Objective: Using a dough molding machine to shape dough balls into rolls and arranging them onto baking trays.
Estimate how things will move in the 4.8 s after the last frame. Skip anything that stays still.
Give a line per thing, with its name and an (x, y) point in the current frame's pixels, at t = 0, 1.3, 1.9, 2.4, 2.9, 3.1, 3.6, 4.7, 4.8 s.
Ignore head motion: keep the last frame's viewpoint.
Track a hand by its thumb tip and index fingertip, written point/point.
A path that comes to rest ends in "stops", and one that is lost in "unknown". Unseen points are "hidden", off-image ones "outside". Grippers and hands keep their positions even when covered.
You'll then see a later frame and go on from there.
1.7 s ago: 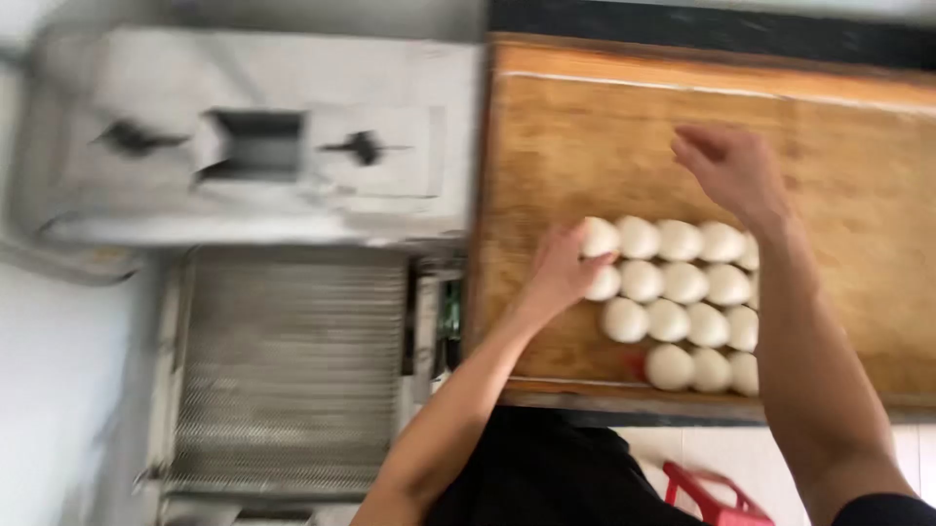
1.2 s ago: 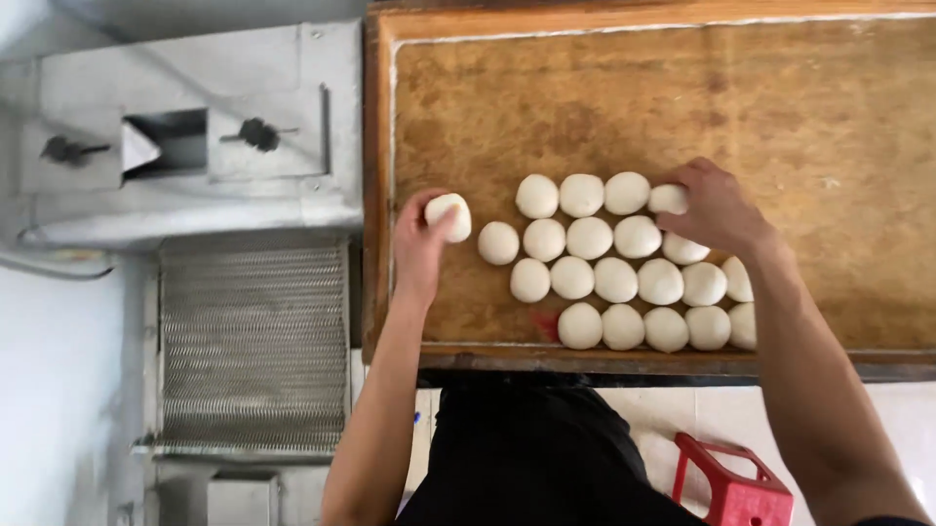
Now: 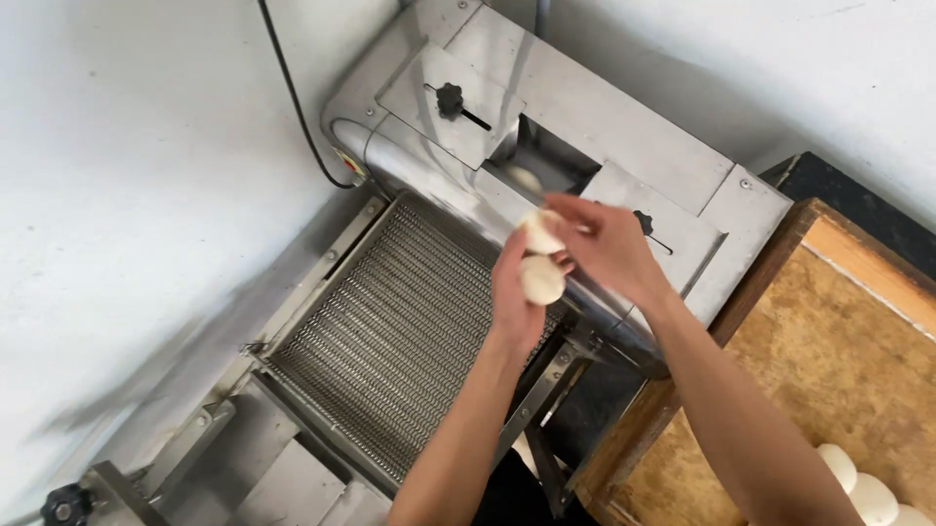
left hand: (516, 231)/(545, 223) (368, 403)/(411, 378) outside outside outside outside outside outside outside
right hand: (552, 218)/(548, 198) (766, 309)/(755, 285) outside outside outside outside outside outside outside

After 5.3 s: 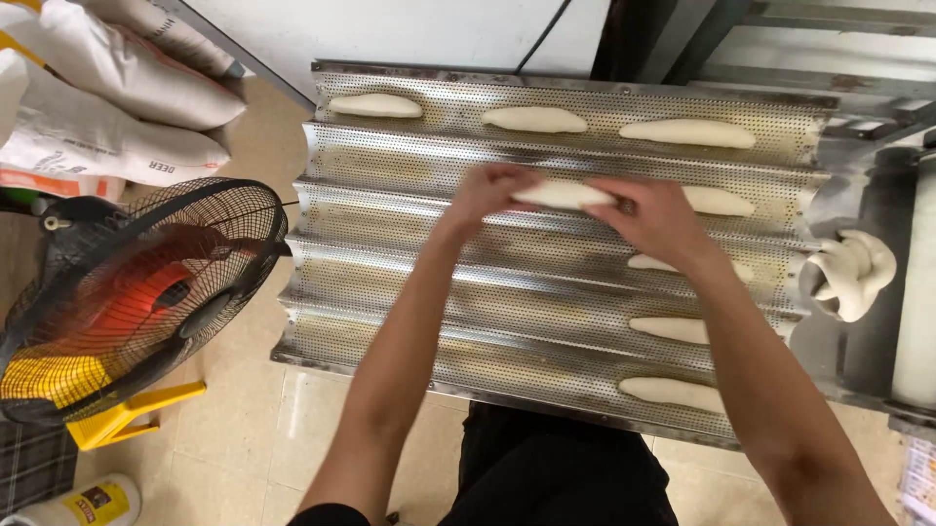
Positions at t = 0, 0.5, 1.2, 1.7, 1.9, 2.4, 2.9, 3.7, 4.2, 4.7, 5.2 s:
long dough roll: hidden (829, 277) (884, 297) (566, 252) (558, 266) stops
long dough roll: hidden hidden hidden hidden hidden (845, 303) (912, 319) (541, 315) (531, 297) stops
long dough roll: hidden hidden hidden hidden hidden hidden hidden (843, 319) (889, 328) (926, 302) (626, 335)
left hand: (531, 178)/(534, 176) (493, 213)/(458, 205) (804, 305)/(772, 248) (546, 232)/(541, 230) (507, 253)/(487, 252) (583, 286)/(571, 276) (748, 341)/(737, 324) (515, 311)/(504, 300) (544, 311)/(541, 300) (755, 352)/(748, 323) (609, 324)/(613, 320)
right hand: (587, 216)/(585, 187) (816, 267)/(817, 261) (902, 312)/(874, 283) (589, 272)/(589, 245) (612, 282)/(613, 256) (841, 307)/(838, 322) (904, 325)/outside (574, 336)/(565, 311) (886, 348)/(901, 342) outside (664, 361)/(660, 335)

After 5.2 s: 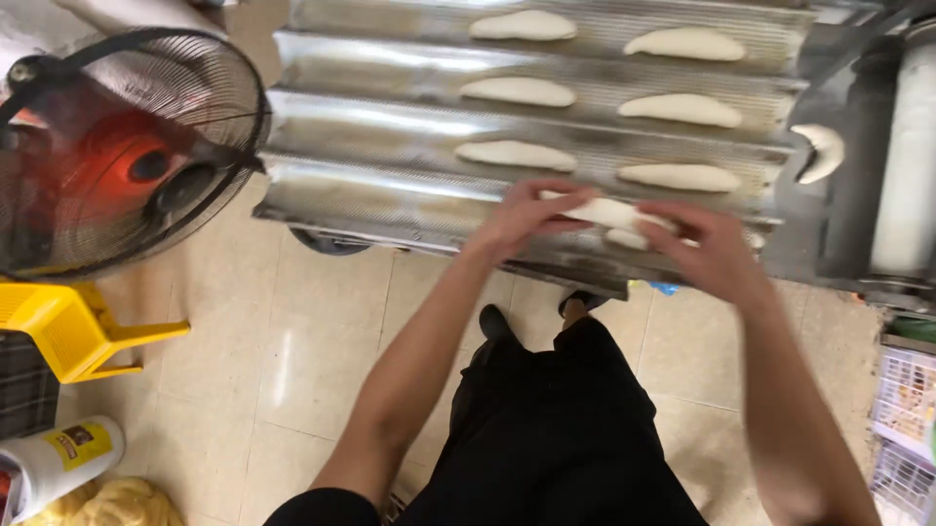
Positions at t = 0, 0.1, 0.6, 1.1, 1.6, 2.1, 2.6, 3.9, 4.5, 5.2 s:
long dough roll: (607, 213) (551, 222) (505, 249) (505, 249) (505, 249) (505, 249) (505, 249) hidden hidden hidden
long dough roll: (823, 150) (823, 150) (823, 150) (833, 173) (627, 80) (351, 39) (360, 61) hidden hidden hidden
left hand: (585, 193)/(592, 195) (528, 208)/(532, 209) (490, 229)/(472, 225) (608, 166)/(597, 144) (594, 50)/(611, 53) (320, 22)/(317, 29) (339, 33)/(333, 22) outside outside outside
right hand: (644, 232)/(642, 208) (574, 240)/(579, 204) (792, 164)/(785, 154) (828, 194)/(834, 175) (639, 110)/(646, 69) (367, 48)/(352, 23) (679, 162)/(684, 124) outside outside outside

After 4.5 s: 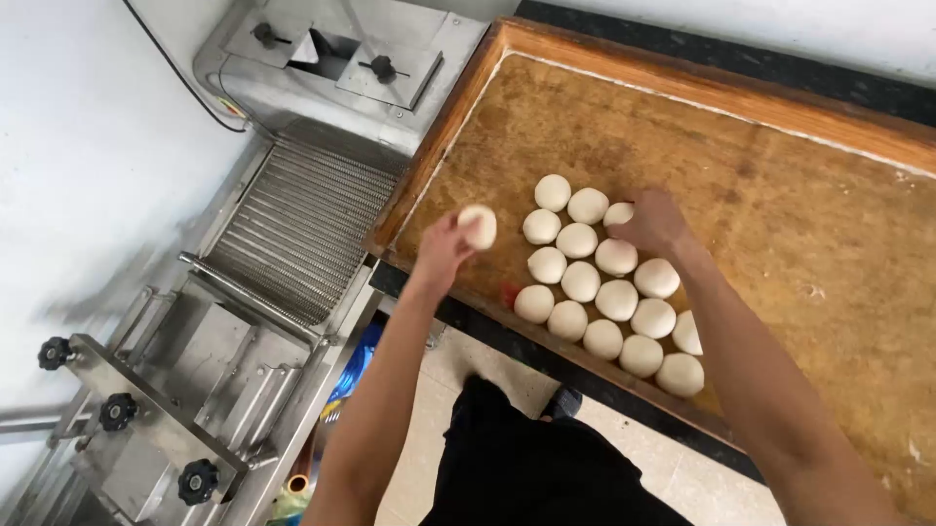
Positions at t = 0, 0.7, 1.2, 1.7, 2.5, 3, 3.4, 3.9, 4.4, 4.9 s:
round dough ball: (477, 226) (427, 157) (299, 147) (325, 107) (332, 43) hidden hidden hidden hidden hidden
round dough ball: (620, 218) (447, 134) (303, 114) (317, 47) hidden hidden hidden hidden hidden hidden
round dough ball: (588, 206) (521, 109) (311, 56) hidden hidden hidden hidden hidden hidden hidden
round dough ball: (551, 191) (551, 191) (551, 191) (551, 191) (551, 191) (607, 200) (522, 184) (426, 141) (328, 114) (362, 90)
round dough ball: (657, 278) (657, 278) (657, 278) (657, 278) (657, 278) (657, 278) (655, 258) (462, 142) (334, 92) (333, 28)
round dough ball: (689, 332) (689, 332) (689, 332) (689, 332) (689, 332) (689, 332) (615, 226) (533, 111) (334, 39) hidden
left hand: (473, 221)/(468, 204) (454, 145)/(446, 124) (274, 110)/(305, 111) (281, 91)/(321, 75) (364, 105)/(391, 102) (607, 219)/(614, 203) (544, 191)/(548, 193) (458, 149)/(461, 129) (310, 88)/(340, 88) (315, 77)/(352, 67)
right hand: (608, 228)/(616, 201) (539, 94)/(528, 93) (311, 49)/(323, 34) (312, 38)/(323, 27) (439, 27)/(443, 26) (675, 213)/(693, 199) (640, 261)/(655, 239) (542, 89)/(532, 93) (341, 24)/(355, 16) (335, 12)/(343, 1)

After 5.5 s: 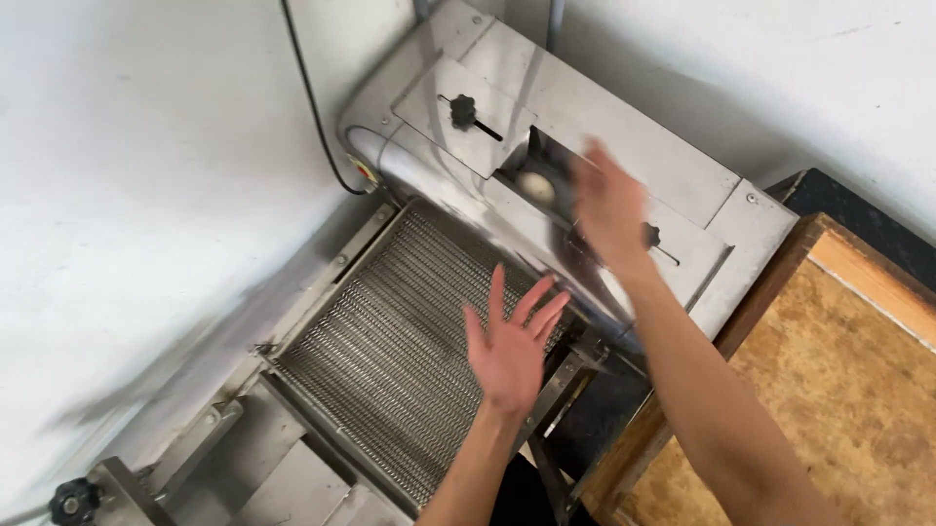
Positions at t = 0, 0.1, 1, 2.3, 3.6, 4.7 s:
left hand: (465, 307)/(501, 266) (453, 330)/(492, 292) outside outside outside outside
right hand: (583, 168)/(587, 144) (650, 216)/(652, 187) outside outside outside outside

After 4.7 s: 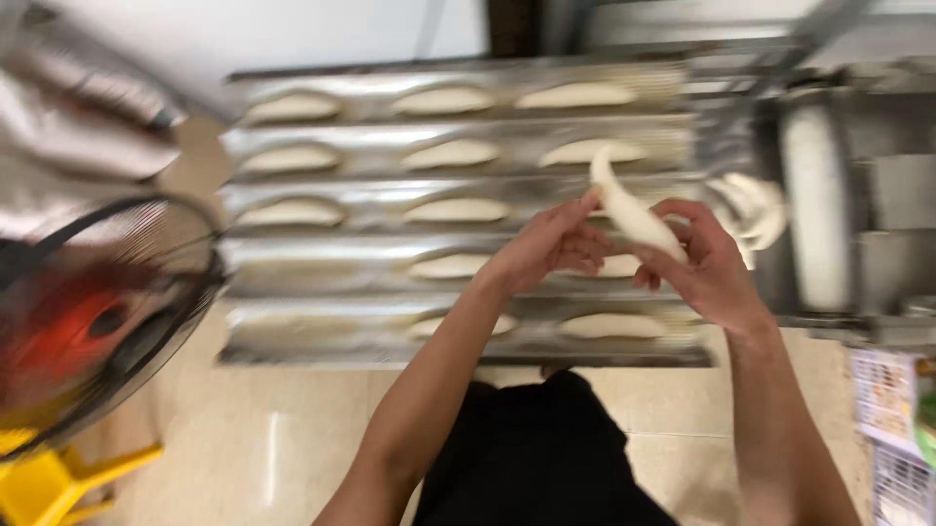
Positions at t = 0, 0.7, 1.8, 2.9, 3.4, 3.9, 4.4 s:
long dough roll: (633, 212) (282, 302) (322, 262) stops
long dough roll: hidden hidden (758, 220) (343, 292) (439, 261) stops
perforated metal baguette tray: (461, 212) (461, 212) (461, 212) (461, 212) (461, 212) (461, 212) (631, 147)
left hand: (590, 202)/(603, 212) (267, 297)/(270, 293) (460, 302)/(460, 289) (329, 282)/(329, 280) (321, 267)/(311, 263) (543, 277)/(490, 289) (554, 257)/(509, 277)
right hand: (652, 247)/(653, 212) (306, 311)/(303, 293) (760, 216)/(772, 239) (367, 302)/(370, 283) (418, 264)/(412, 245) unknown

